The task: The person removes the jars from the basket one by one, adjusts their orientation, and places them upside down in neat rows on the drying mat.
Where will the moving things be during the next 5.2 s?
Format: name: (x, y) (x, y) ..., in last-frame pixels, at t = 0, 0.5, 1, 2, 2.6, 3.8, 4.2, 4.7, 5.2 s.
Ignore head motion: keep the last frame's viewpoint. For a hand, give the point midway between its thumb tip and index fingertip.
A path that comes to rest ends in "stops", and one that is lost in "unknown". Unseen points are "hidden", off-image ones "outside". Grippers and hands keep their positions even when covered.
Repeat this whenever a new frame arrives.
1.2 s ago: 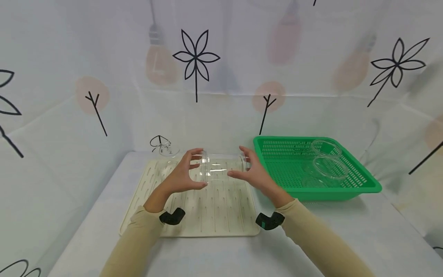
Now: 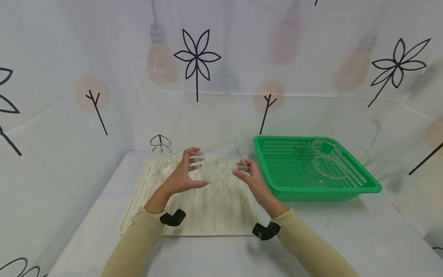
left hand: (209, 166) (212, 170) (216, 176) (208, 176) (192, 185) (154, 214) (146, 221) (141, 223) (141, 223)
right hand: (243, 167) (243, 159) (238, 158) (237, 155) (240, 151) (236, 155) (233, 155) stops

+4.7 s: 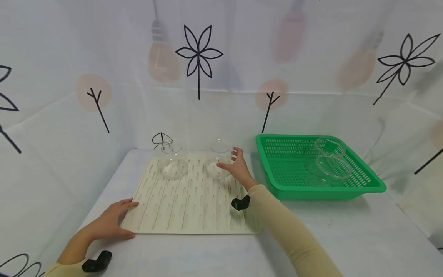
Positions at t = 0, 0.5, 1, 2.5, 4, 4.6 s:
right hand: (232, 155) (234, 153) (239, 148) (275, 137) (337, 137) (353, 144)

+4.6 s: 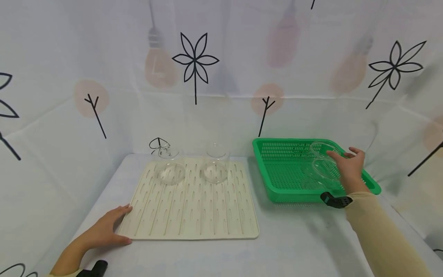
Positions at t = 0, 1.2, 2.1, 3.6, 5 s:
clear plastic jar: (322, 176) (303, 172) (286, 170) (281, 168) (285, 161)
right hand: (347, 147) (329, 149) (306, 143) (294, 164) (295, 153)

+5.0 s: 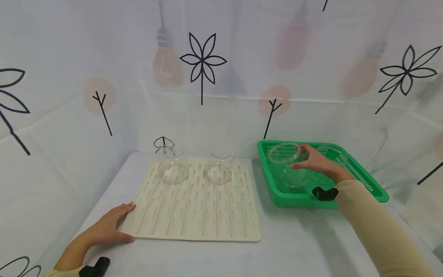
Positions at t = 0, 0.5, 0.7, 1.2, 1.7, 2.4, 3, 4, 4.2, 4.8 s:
clear plastic jar: (290, 165) (291, 163) (290, 162) (286, 159) (280, 159) (272, 159) (265, 158) (251, 160) (248, 161) (237, 165)
right hand: (301, 156) (301, 155) (299, 154) (293, 153) (287, 155) (277, 156) (271, 157) (256, 159) (253, 161) (242, 165)

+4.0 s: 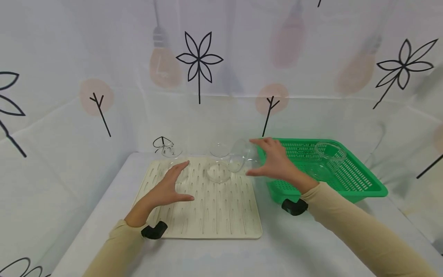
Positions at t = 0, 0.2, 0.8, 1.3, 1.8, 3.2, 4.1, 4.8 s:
clear plastic jar: (249, 158) (246, 159) (236, 163) (231, 166) (230, 168) (228, 168) (224, 164) (224, 167)
left hand: (197, 181) (203, 178) (216, 172) (224, 169) (227, 168) (213, 168) (213, 171) (219, 182)
right hand: (255, 158) (251, 159) (241, 163) (236, 167) (234, 169) (247, 169) (248, 169) (240, 165)

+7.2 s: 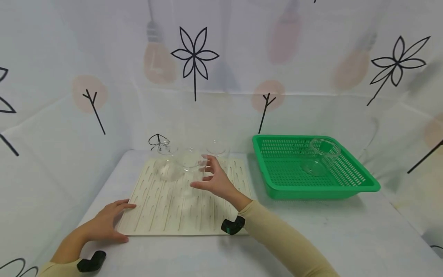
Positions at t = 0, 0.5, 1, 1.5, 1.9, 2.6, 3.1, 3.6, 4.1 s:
clear plastic jar: (188, 175) (172, 185) (161, 191) (159, 195) stops
right hand: (202, 170) (187, 178) (175, 184) (174, 188) (181, 181) (210, 162) (232, 152) (256, 145) (284, 136)

